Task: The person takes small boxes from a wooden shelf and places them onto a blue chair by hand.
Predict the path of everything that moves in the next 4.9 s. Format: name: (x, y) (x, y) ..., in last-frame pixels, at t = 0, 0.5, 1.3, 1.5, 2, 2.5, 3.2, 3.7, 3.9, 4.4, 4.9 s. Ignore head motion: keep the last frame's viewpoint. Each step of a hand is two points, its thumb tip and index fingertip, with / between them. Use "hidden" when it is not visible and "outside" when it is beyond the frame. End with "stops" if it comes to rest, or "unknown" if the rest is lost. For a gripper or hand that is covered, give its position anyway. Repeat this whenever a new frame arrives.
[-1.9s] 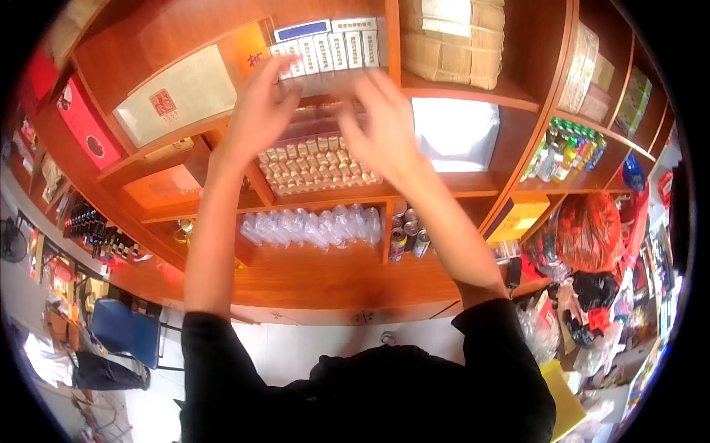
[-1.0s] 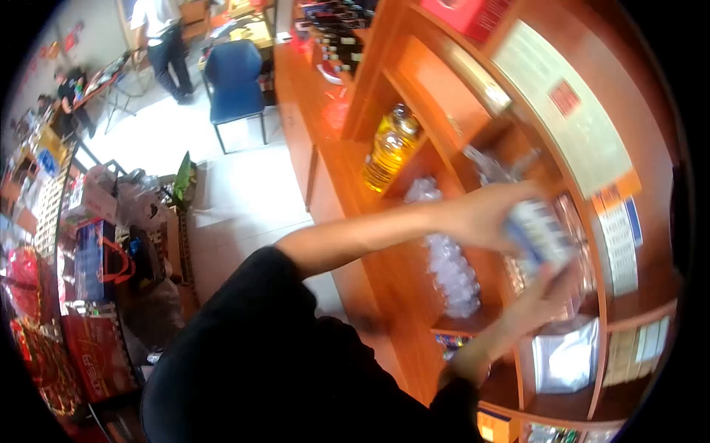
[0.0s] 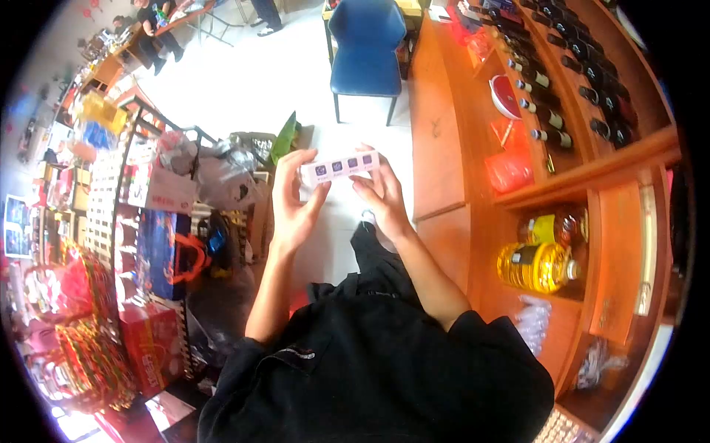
small white and blue soap box: (342, 168) (349, 108) (336, 61) (349, 64) (362, 51) stops
left hand: (326, 187)/(312, 157) (333, 115)/(328, 109) (321, 61)/(322, 66) (335, 65)/(334, 70) (358, 53)/(353, 51) (359, 60)/(352, 63) (284, 130)/(283, 138) (330, 71)/(331, 77) (375, 77)/(374, 83) (458, 316)/(457, 317) unknown
right hand: (356, 184)/(363, 147) (364, 115)/(365, 110) (346, 62)/(351, 58) (359, 66)/(361, 62) (368, 57)/(371, 53) (371, 57)/(375, 57) (396, 171)/(402, 173) (394, 176)/(401, 175) (392, 242)/(397, 245) (456, 388)/(462, 387) unknown

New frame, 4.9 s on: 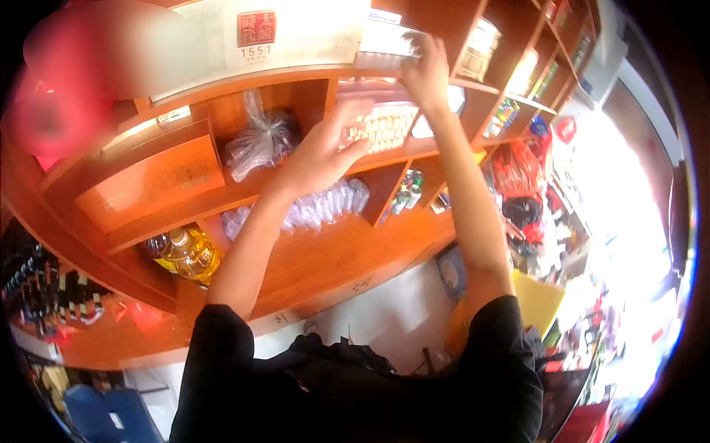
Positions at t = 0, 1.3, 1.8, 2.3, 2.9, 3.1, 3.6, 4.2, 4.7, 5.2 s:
small white and blue soap box: (384, 17) (252, 393) outside outside outside outside outside (124, 430) (114, 421) (114, 420)
left hand: (370, 141)/(369, 108) (251, 403)/(238, 396) outside outside outside outside outside (132, 435)/(134, 437) (115, 425)/(119, 427) outside
right hand: (411, 62)/(409, 40) (252, 367)/(248, 364) outside outside outside outside outside (117, 429)/(117, 422) (112, 420)/(112, 415) (124, 408)/(125, 408)

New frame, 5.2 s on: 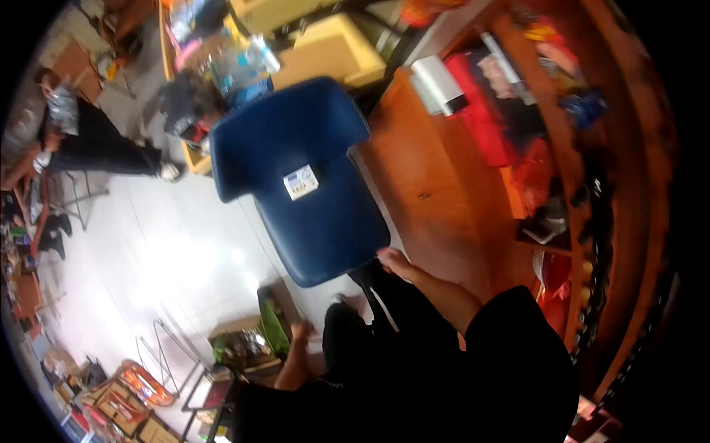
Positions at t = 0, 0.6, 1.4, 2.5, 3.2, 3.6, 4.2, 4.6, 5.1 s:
left hand: (314, 330)/(311, 331) (297, 374)/(297, 377) (461, 363)/(459, 358) (511, 432)/(509, 431) unknown
right hand: (381, 259)/(377, 255) (444, 346)/(445, 347) (466, 415)/(470, 409) outside unknown

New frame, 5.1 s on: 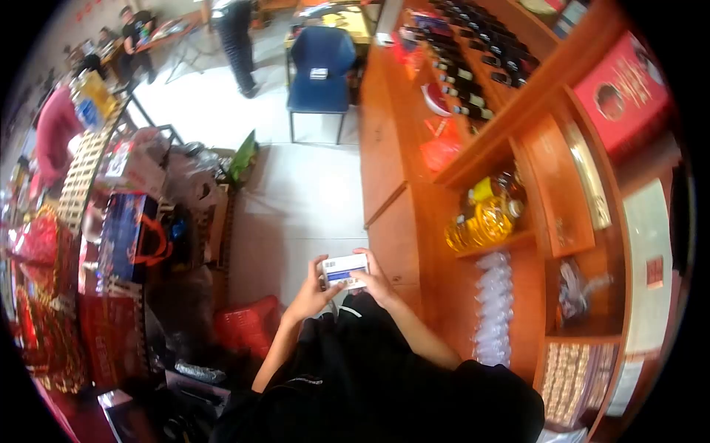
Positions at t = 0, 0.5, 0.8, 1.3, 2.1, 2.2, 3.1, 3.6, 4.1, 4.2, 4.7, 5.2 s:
small white and blue soap box: (345, 271) (346, 136) (366, 64) (303, 58) (290, 61) (293, 66) (319, 72) stops
left hand: (342, 290)/(329, 260) (334, 146)/(334, 133) (354, 75)/(354, 56) (300, 54)/(298, 51) (284, 57)/(283, 58) (285, 61)/(283, 64) (315, 67)/(311, 68) (275, 119)/(275, 122) (268, 87)/(268, 87) (270, 71)/(270, 72) (263, 151)/(259, 153) (362, 168)/(360, 167)
right hand: (354, 275)/(355, 255) (361, 143)/(367, 124) (377, 75)/(383, 65) (314, 51)/(314, 43) (298, 55)/(300, 60) (300, 60)/(302, 65) (321, 71)/(326, 73) (348, 108)/(350, 111) (354, 110)/(353, 113) (347, 99)/(345, 100) (336, 134)/(335, 134) (392, 238)/(394, 237)

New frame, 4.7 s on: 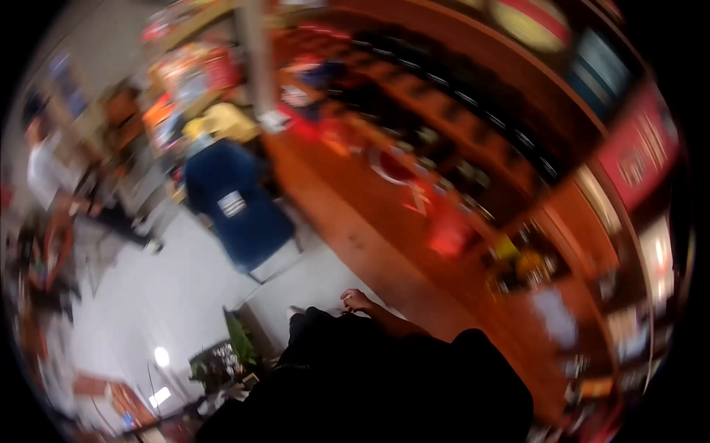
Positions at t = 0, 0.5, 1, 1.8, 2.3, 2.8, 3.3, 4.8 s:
small white and blue soap box: hidden hidden (657, 290) (659, 268) (656, 285) (644, 311) (583, 383) (392, 424)
left hand: (285, 359)/(284, 363) (394, 310)/(390, 309) (492, 355)/(488, 353) unknown
right hand: (346, 302)/(342, 300) (467, 346)/(466, 341) (519, 375)/(517, 373) unknown

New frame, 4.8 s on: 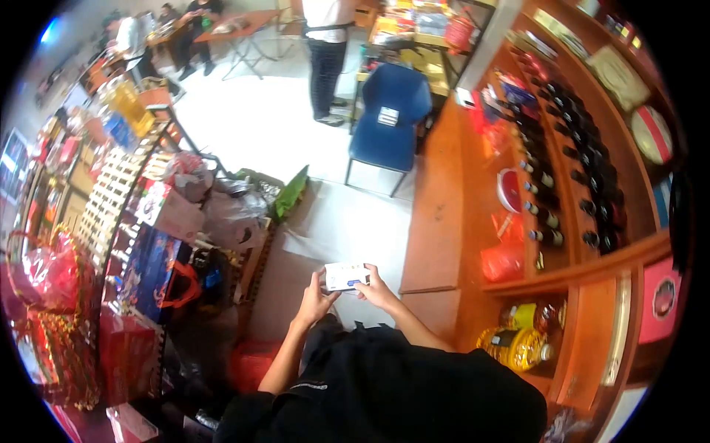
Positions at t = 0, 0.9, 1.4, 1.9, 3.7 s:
small white and blue soap box: (347, 276) (365, 190) (381, 162) (400, 135) (387, 125)
left hand: (341, 294)/(325, 270) (362, 193)/(354, 178) (379, 156)/(373, 146) (391, 123)/(389, 123) (309, 173)/(304, 176)
right hand: (356, 285)/(365, 268) (375, 198)/(382, 192) (388, 166)/(396, 162) (403, 138)/(406, 131) outside

